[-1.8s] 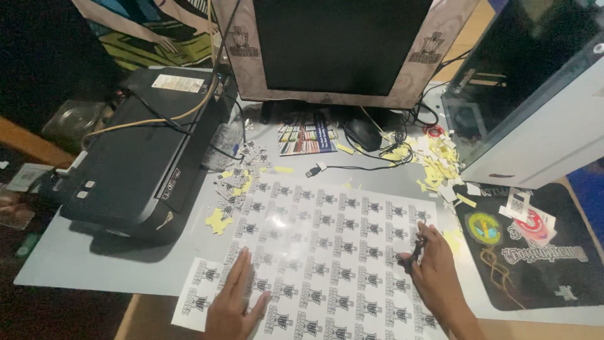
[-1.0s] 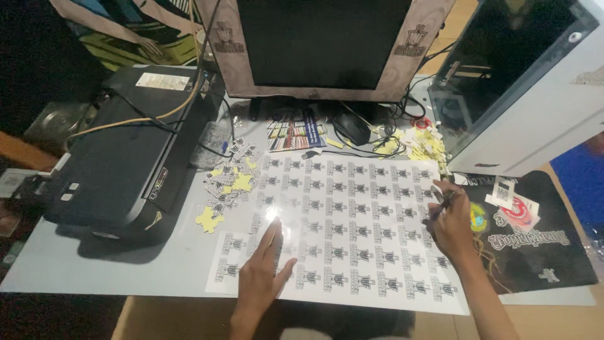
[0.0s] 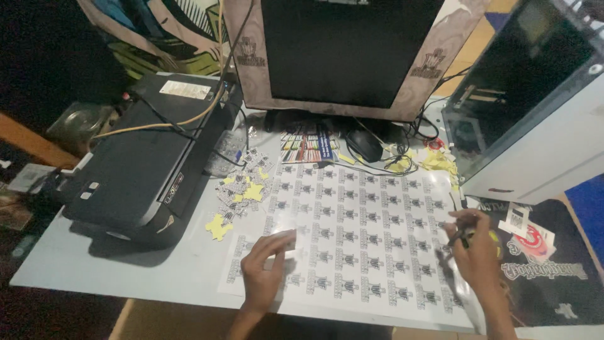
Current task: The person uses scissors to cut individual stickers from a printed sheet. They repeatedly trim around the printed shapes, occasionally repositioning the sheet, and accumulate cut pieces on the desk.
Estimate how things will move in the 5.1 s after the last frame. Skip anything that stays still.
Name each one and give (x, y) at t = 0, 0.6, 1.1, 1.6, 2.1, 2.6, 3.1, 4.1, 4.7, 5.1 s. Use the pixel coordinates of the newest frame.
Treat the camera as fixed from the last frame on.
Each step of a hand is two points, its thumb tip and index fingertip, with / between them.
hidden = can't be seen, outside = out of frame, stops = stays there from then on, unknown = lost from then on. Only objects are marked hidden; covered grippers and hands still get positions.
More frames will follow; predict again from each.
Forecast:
black-handled scissors: (462, 233) (367, 206) (387, 205) (377, 217) (362, 229) (359, 236) stops
small logo sticker piece: hidden (340, 206) (341, 203) (339, 197) (342, 194) (348, 207) (344, 211) stops
left hand: (290, 249)/(290, 235) (340, 195)/(336, 193) (340, 210)/(330, 201) (337, 204)/(337, 198) (339, 204)/(337, 194) (348, 216)/(343, 207) stops
right hand: (449, 231)/(454, 218) (343, 209)/(355, 201) (363, 205)/(370, 200) (360, 217)/(353, 222) (350, 240)/(338, 248) (347, 248)/(339, 254) (348, 248)/(341, 258) (348, 246)/(351, 259) stops

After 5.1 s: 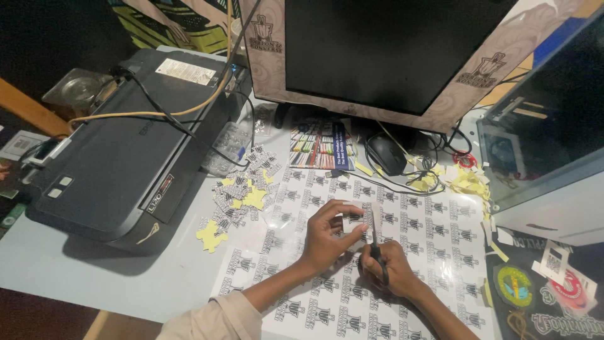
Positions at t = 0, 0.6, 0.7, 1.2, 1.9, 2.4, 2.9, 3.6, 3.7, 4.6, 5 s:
black-handled scissors: (375, 246) (376, 245) (376, 245) (377, 245) (379, 246) (380, 245) (381, 245) (384, 244) (383, 243) (391, 235) (406, 232)
small logo sticker piece: (361, 221) (362, 222) (363, 222) (364, 224) (367, 227) (367, 226) (368, 223) (371, 224) (371, 224) (355, 200) (366, 225)
left hand: (366, 226)/(362, 214) (367, 229)/(364, 216) (369, 231)/(366, 218) (370, 232)/(368, 219) (373, 237)/(371, 222) (371, 234)/(369, 221) (364, 229)/(368, 218) (370, 236)/(372, 223) (370, 236)/(372, 222) (350, 208)/(347, 197) (365, 226)/(369, 214)
right hand: (364, 258)/(366, 275) (368, 259)/(366, 273) (369, 259)/(367, 274) (368, 260)/(366, 273) (374, 260)/(368, 272) (371, 257)/(368, 273) (376, 260)/(365, 270) (380, 257)/(368, 273) (379, 256)/(369, 273) (379, 244)/(366, 252) (374, 230)/(373, 240)

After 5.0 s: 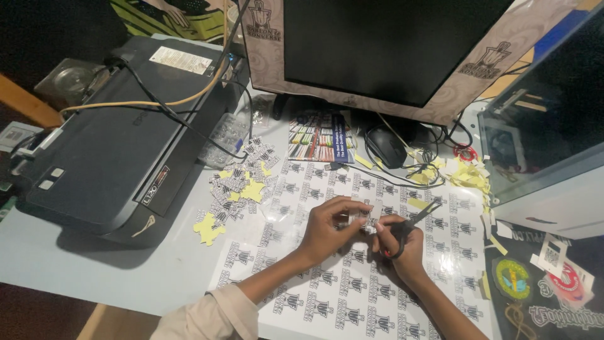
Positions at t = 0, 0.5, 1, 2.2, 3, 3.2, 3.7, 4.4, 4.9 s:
black-handled scissors: (407, 226) (394, 228) (373, 248) (374, 244) (371, 246) (371, 247) (371, 248) (376, 242) (379, 240)
right hand: (375, 224)/(373, 234) (375, 233)/(365, 245) (360, 263)/(354, 267) (364, 257)/(358, 265) (365, 262)/(361, 271) (365, 262)/(361, 270) (363, 262)/(363, 271) (370, 256)/(360, 266) (371, 252)/(365, 265)

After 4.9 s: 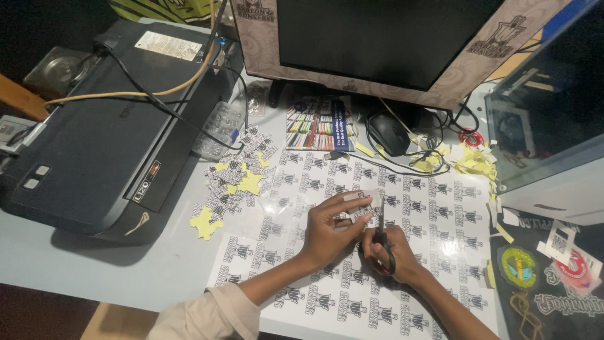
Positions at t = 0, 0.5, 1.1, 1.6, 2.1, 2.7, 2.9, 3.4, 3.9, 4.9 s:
small logo sticker piece: (363, 206) (364, 199) (367, 201) (368, 200) (372, 202) (374, 203) (375, 202) (374, 202) (375, 204) (379, 205)
left hand: (369, 216)/(370, 198) (360, 207)/(362, 195) (368, 217)/(367, 198) (366, 215)/(366, 197) (363, 209)/(366, 198) (366, 216)/(368, 199) (366, 218)/(367, 199) stops

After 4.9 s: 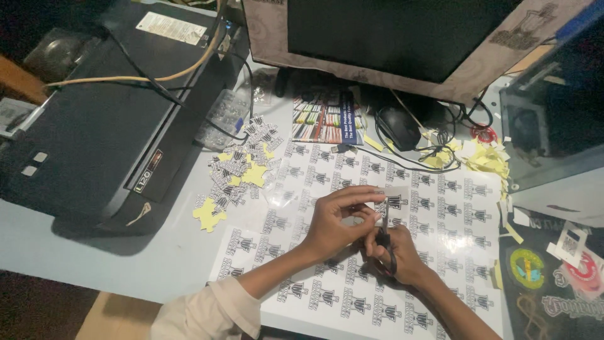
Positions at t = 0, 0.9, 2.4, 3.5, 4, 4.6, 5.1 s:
small logo sticker piece: (390, 200) (381, 209) (382, 216) (378, 217) (377, 216) (375, 222) (377, 222)
left hand: (377, 216)/(382, 198) (374, 217)/(366, 196) (379, 225)/(372, 202) (377, 220)/(368, 195) stops
right hand: (374, 249)/(368, 257) (380, 261)/(372, 271) (380, 257)/(372, 263) (375, 259)/(373, 267) (375, 256)/(373, 265) (377, 261)/(375, 270) (375, 256)/(371, 267)

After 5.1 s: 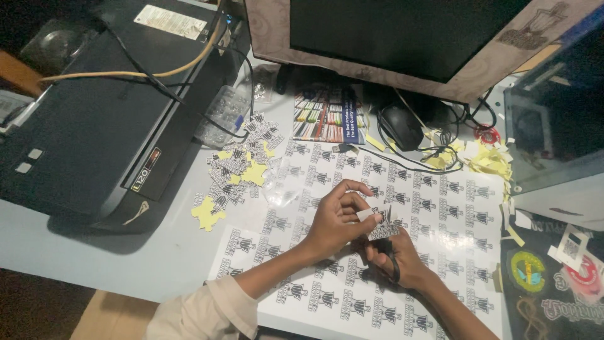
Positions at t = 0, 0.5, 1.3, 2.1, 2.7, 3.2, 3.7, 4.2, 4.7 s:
left hand: (378, 219)/(368, 198) (380, 220)/(369, 199) (378, 214)/(363, 191) (379, 218)/(365, 187) (376, 220)/(365, 183) (379, 223)/(367, 189) (379, 222)/(368, 191) (378, 222)/(366, 189) (377, 217)/(363, 185)

